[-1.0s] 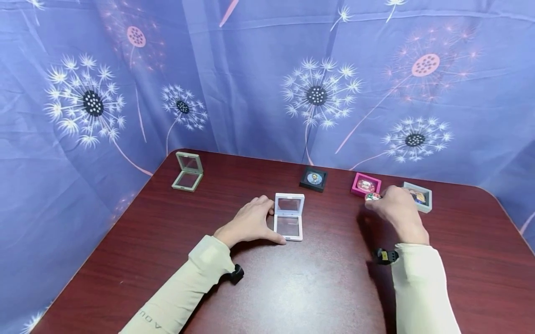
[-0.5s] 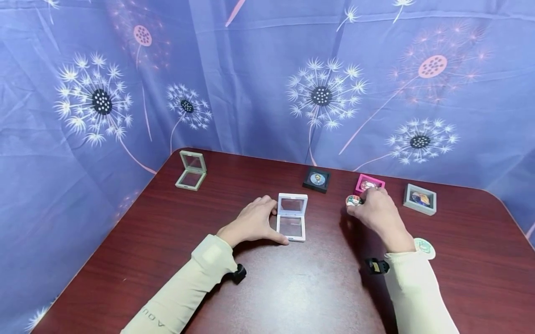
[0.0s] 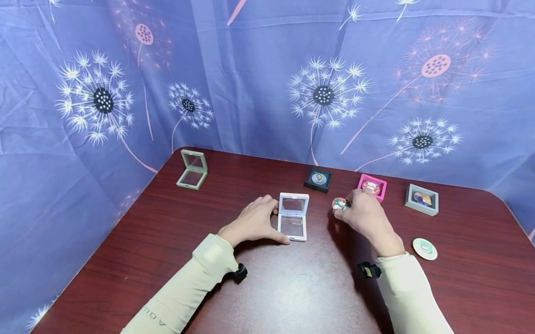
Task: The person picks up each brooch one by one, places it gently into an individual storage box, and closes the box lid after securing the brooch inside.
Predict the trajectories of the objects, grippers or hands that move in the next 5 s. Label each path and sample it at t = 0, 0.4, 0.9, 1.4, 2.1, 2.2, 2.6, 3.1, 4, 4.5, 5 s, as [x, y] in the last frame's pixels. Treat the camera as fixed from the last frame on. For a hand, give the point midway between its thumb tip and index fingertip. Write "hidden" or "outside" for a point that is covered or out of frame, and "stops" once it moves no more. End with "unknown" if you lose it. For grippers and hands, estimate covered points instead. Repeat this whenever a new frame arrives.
colorful round brooch: [340, 203] [329, 208] [323, 211] [313, 215] [302, 220] [301, 220] [298, 221] [295, 221] stops
right hand: [344, 210] [334, 213] [327, 216] [318, 219] [306, 223] [304, 223] [301, 224] [298, 225] [295, 227] stops

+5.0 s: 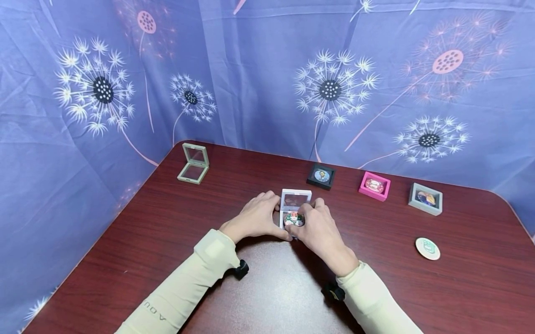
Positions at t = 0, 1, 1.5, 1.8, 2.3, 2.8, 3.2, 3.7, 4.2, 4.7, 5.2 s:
right hand: [296, 224] [307, 216] [307, 206] [310, 200] [310, 201] [311, 206] [312, 211] [310, 215] [310, 219] stops

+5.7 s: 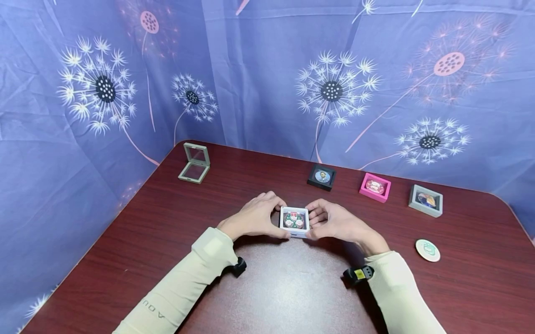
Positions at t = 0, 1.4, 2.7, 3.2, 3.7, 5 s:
colorful round brooch: [293, 220] [293, 220] [293, 220] [293, 221] [299, 219] [325, 216]
white storage box: [294, 222] [294, 221] [294, 222] [294, 222] [299, 220] [325, 216]
left hand: [290, 224] [290, 225] [290, 225] [290, 219] [273, 203] [223, 167]
right hand: [310, 224] [308, 226] [304, 224] [305, 225] [310, 224] [337, 222]

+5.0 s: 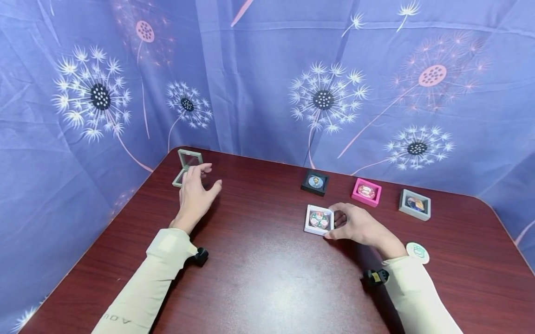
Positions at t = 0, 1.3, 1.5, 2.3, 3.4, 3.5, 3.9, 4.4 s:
colorful round brooch: [318, 220] [341, 220] [344, 220] [354, 221] [367, 220] [369, 220] [374, 220] [379, 221]
white storage box: [318, 220] [341, 220] [344, 220] [354, 221] [367, 220] [369, 220] [374, 220] [379, 221]
green storage box: [188, 171] [188, 171] [188, 171] [190, 171] [194, 174] [194, 174] [195, 176] [198, 178]
left hand: [218, 172] [183, 167] [185, 166] [185, 166] [191, 167] [191, 169] [193, 170] [194, 172]
right hand: [330, 226] [352, 227] [354, 227] [366, 227] [379, 226] [380, 226] [386, 227] [391, 227]

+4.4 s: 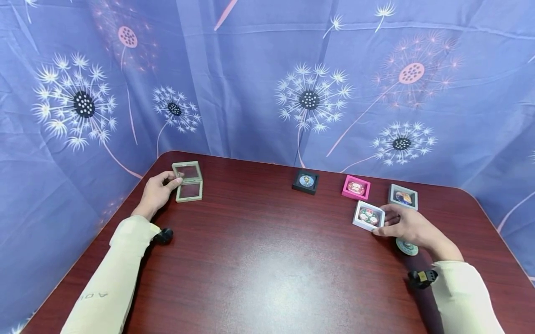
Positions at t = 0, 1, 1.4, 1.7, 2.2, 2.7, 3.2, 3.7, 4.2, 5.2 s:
colorful round brooch: [369, 216] [379, 217] [380, 216] [381, 216] [385, 216] [388, 217] [389, 217] [390, 217] stops
white storage box: [369, 216] [379, 217] [380, 216] [381, 216] [385, 216] [388, 217] [389, 217] [390, 217] stops
green storage box: [188, 182] [197, 188] [202, 191] [207, 193] [218, 197] [228, 202] [236, 205] [244, 207] [248, 208] [255, 211]
left hand: [184, 177] [190, 186] [195, 188] [200, 190] [211, 196] [223, 199] [230, 201] [240, 203] [243, 203] [248, 204]
right hand: [380, 222] [391, 222] [392, 222] [393, 221] [398, 221] [403, 222] [404, 222] [405, 222] stops

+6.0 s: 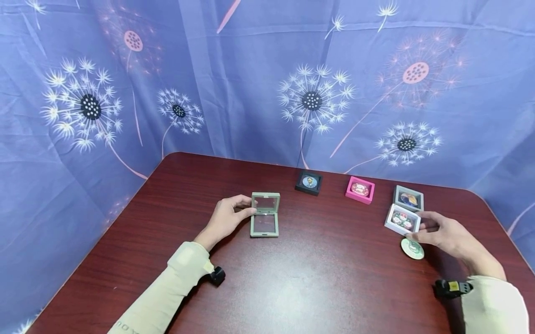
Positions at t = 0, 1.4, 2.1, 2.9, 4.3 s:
left hand: [258, 207] [268, 224] stops
right hand: [417, 224] [418, 225] [423, 224] [424, 243] [416, 251]

